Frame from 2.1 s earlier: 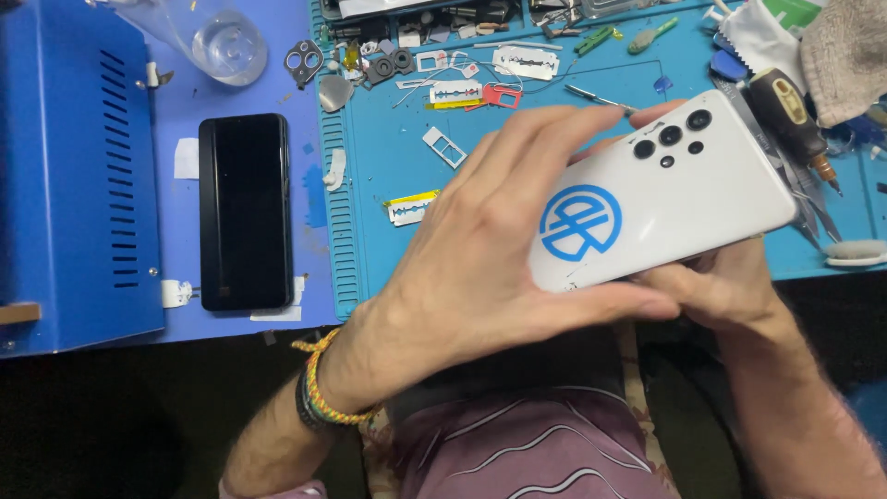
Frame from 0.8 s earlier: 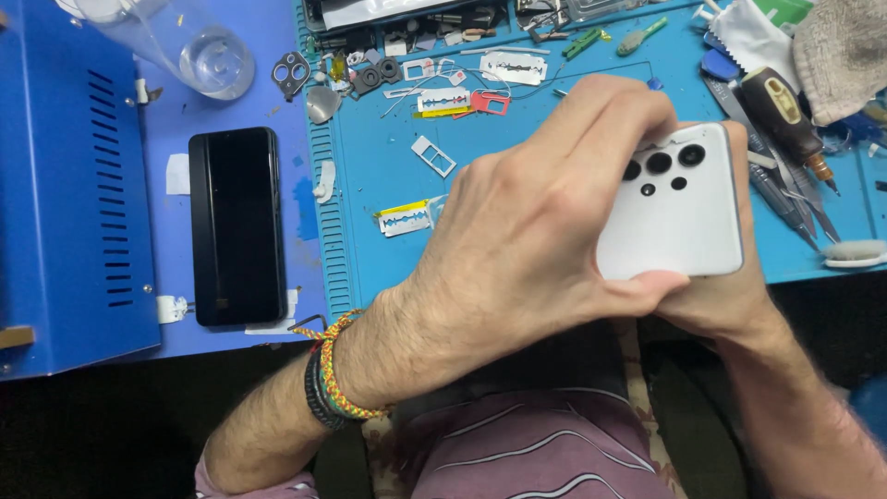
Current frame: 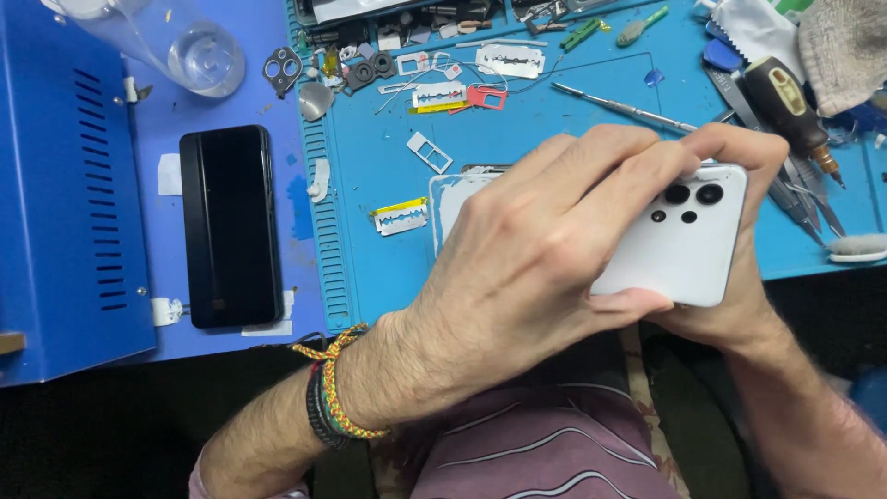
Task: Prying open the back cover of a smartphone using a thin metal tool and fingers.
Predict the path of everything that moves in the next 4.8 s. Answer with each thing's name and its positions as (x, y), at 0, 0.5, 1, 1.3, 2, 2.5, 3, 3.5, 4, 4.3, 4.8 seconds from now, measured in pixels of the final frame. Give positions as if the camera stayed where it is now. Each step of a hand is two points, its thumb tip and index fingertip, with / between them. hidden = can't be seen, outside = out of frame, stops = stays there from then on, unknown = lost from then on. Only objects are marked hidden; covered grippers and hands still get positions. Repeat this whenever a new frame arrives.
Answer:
white smartphone: (593, 236) (589, 240) (536, 224) (533, 219) (532, 208) (529, 211) (528, 210) (527, 214) stops
thin grey and blue pry sheet: hidden hidden (669, 204) (643, 199) (692, 222) (711, 235) (719, 230) (712, 232) (703, 235) (682, 230) (712, 222)
left hand: (700, 310)/(693, 142) (634, 230)/(666, 189) (637, 243)/(640, 215) (620, 237)/(633, 219) (611, 224)/(632, 216) (613, 219)/(626, 212) (613, 217)/(622, 214) (619, 218)/(622, 217) (609, 219)/(620, 215) (609, 227)/(621, 218) (599, 227)/(616, 215)
right hand: (604, 285)/(638, 143) (570, 276)/(569, 146) (720, 213)/(723, 182) (655, 224)/(638, 180) (717, 227)/(714, 228) (728, 246)/(720, 243) (741, 236)/(728, 231) (731, 235)/(714, 243) (715, 248)/(698, 227) (694, 229)/(678, 219) (729, 238)/(718, 272)

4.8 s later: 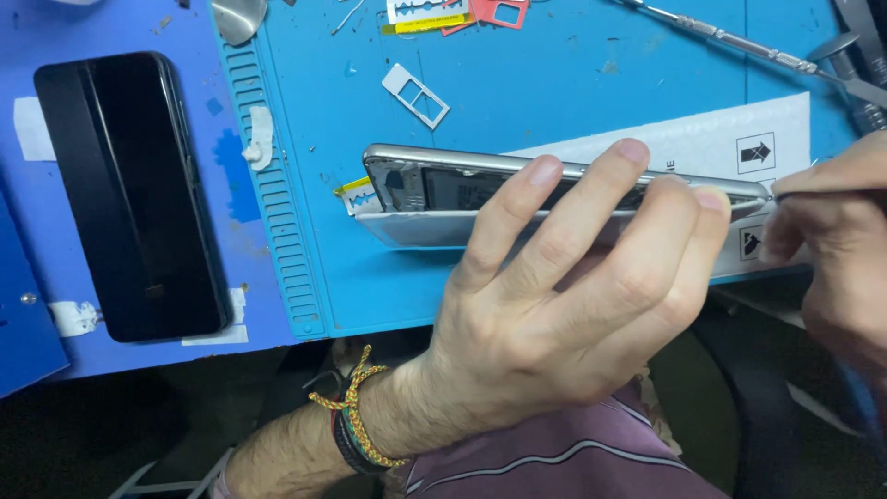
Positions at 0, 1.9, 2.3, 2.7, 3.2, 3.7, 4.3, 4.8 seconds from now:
white smartphone: (563, 202) (584, 194) (572, 198) (564, 209) (561, 219) (559, 220) (560, 226) (555, 230)
long metal spatula tool: (748, 49) (833, 248) (824, 260) (851, 240) (830, 220) (840, 235) (830, 236) (823, 237)
thin grey and blue pry sheet: (804, 195) (731, 101) stops
left hand: (692, 231)/(716, 208) (700, 209)/(732, 178) (696, 217)/(723, 182) (701, 226)/(724, 207) (699, 227)/(722, 223) (702, 232)/(725, 218) (699, 252)/(728, 236) (705, 241)/(720, 246)
right hand: (809, 212)/(786, 254) (871, 236)/(815, 206) (862, 261)/(886, 244) outside/(794, 225) (853, 190)/(753, 204) outside/(775, 216) (875, 277)/(791, 236) (872, 236)/(779, 232)

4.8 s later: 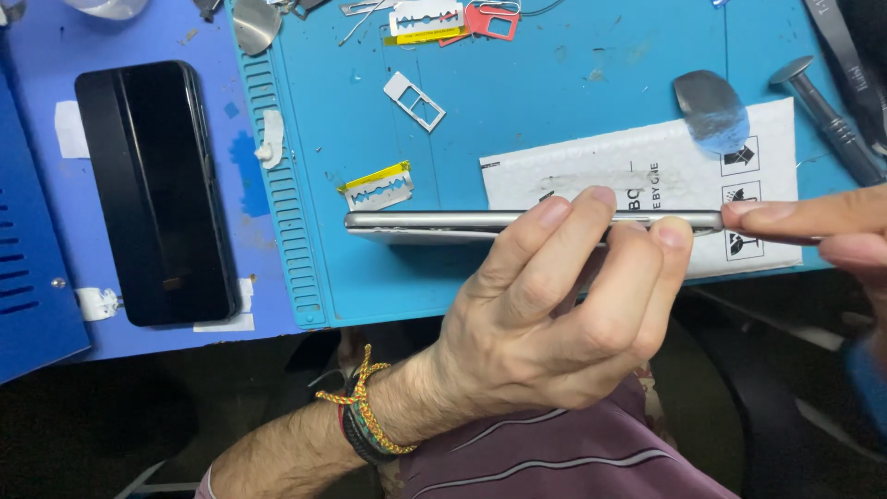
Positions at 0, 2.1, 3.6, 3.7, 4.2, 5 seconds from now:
white smartphone: (534, 226) (525, 228) (552, 207) (557, 205) (551, 209) (541, 224)
long metal spatula tool: (804, 241) hidden outside outside outside (820, 160)
left hand: (672, 237)/(681, 240) (662, 244)/(673, 229) (632, 222)/(669, 205) (633, 222)/(669, 203) (622, 229)/(663, 216) (629, 238)/(665, 220)
right hand: (848, 240)/(763, 237) (864, 263)/(784, 234) (804, 226)/(771, 261) (808, 227)/(831, 246) (772, 196)/(715, 215) (789, 254)/(784, 210)

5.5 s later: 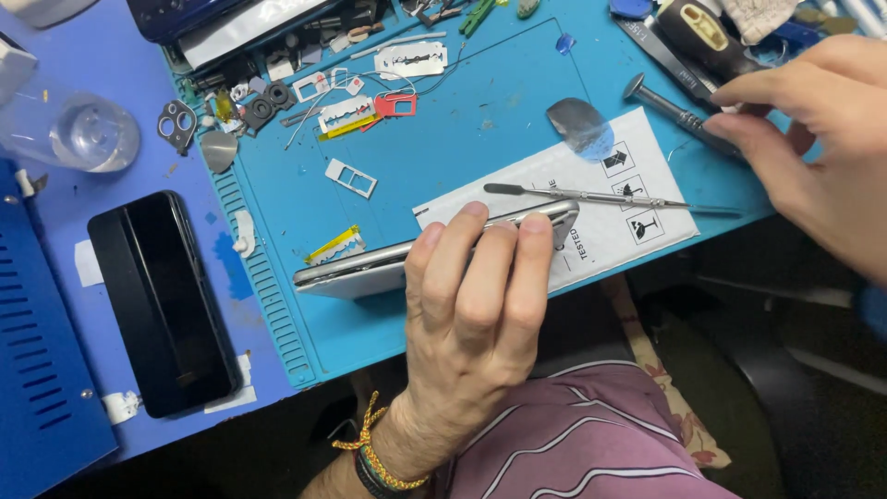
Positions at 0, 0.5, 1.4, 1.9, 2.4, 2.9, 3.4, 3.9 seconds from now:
white smartphone: (437, 255) (435, 261) (459, 280) (454, 271) (443, 243) (445, 230) stops
razor blade with yellow tape: (335, 248) (335, 248) (335, 248) (317, 242) (635, 197) (627, 180) (630, 182) (635, 181)
dark brown rotary tool: (707, 39) (692, 46) (669, 55) (656, 60) stops
left hand: (524, 245)/(536, 227) (528, 239)/(540, 237) (561, 278)/(539, 281) (555, 271)/(552, 260) (542, 226)/(536, 213) (531, 200)/(537, 198) (535, 206)/(538, 195) (542, 203)/(541, 202)
right hand: (713, 114)/(721, 97) (744, 71)/(736, 56) (361, 194)/(350, 177) (336, 230)/(318, 221) (617, 188)/(625, 188) (623, 179)/(602, 177) (622, 180)/(608, 173) (629, 177)/(612, 180)

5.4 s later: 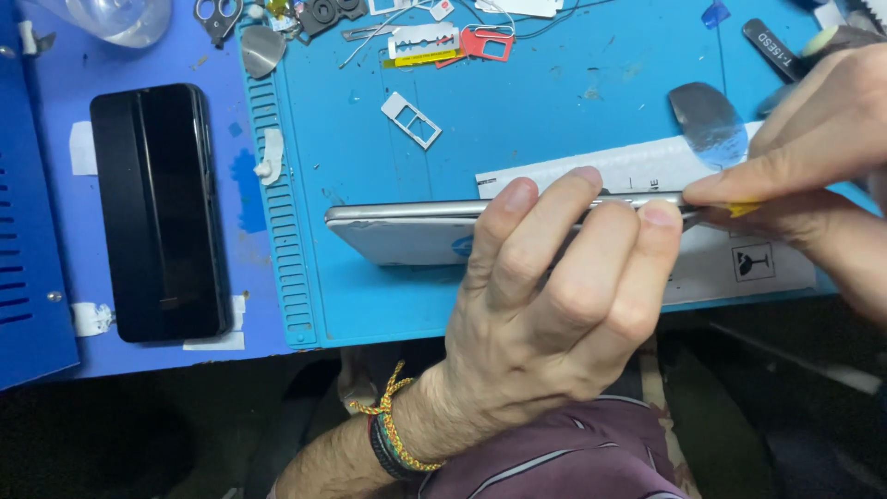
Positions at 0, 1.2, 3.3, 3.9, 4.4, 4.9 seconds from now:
white smartphone: (510, 229) (515, 230) (516, 245) (518, 251) (514, 244) (514, 243)
long metal spatula tool: (734, 261) (734, 261) (734, 261) (734, 261) (734, 261) outside
razor blade with yellow tape: (735, 211) (773, 197) (734, 201) (736, 196) (753, 155) (753, 155)
left hand: (647, 219)/(668, 217) (650, 221)/(666, 219) (637, 246)/(665, 232) (634, 244)/(661, 227) (658, 263)/(660, 231) (645, 237)/(660, 242)
right hand: (706, 221)/(662, 197) (767, 214)/(724, 78) (732, 206)/(739, 186) (715, 187)/(727, 179) (771, 191)/(802, 95) (854, 254)/(837, 230)

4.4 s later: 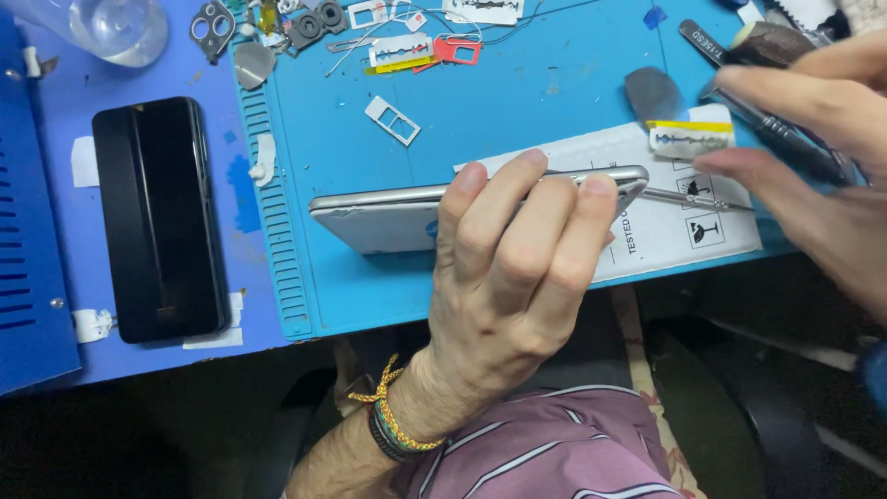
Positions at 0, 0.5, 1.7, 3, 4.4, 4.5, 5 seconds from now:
white smartphone: (480, 212) (481, 213) (487, 202) (489, 207) (491, 194) stops
long metal spatula tool: (682, 198) (840, 159) (766, 169) (736, 154) (724, 136) (724, 139) (733, 135)
left hand: (605, 219)/(601, 188) (595, 201)/(602, 198) (593, 206)/(612, 194) (593, 195)/(611, 190) (582, 179)/(642, 159) (572, 190)/(649, 163) (600, 179)/(637, 146)
right hand: (709, 163)/(724, 76) (795, 222)/(780, 202) (825, 208)/(729, 192) (745, 148)/(686, 164) (764, 138)/(690, 163) (760, 136)/(690, 166) (777, 127)/(774, 114)

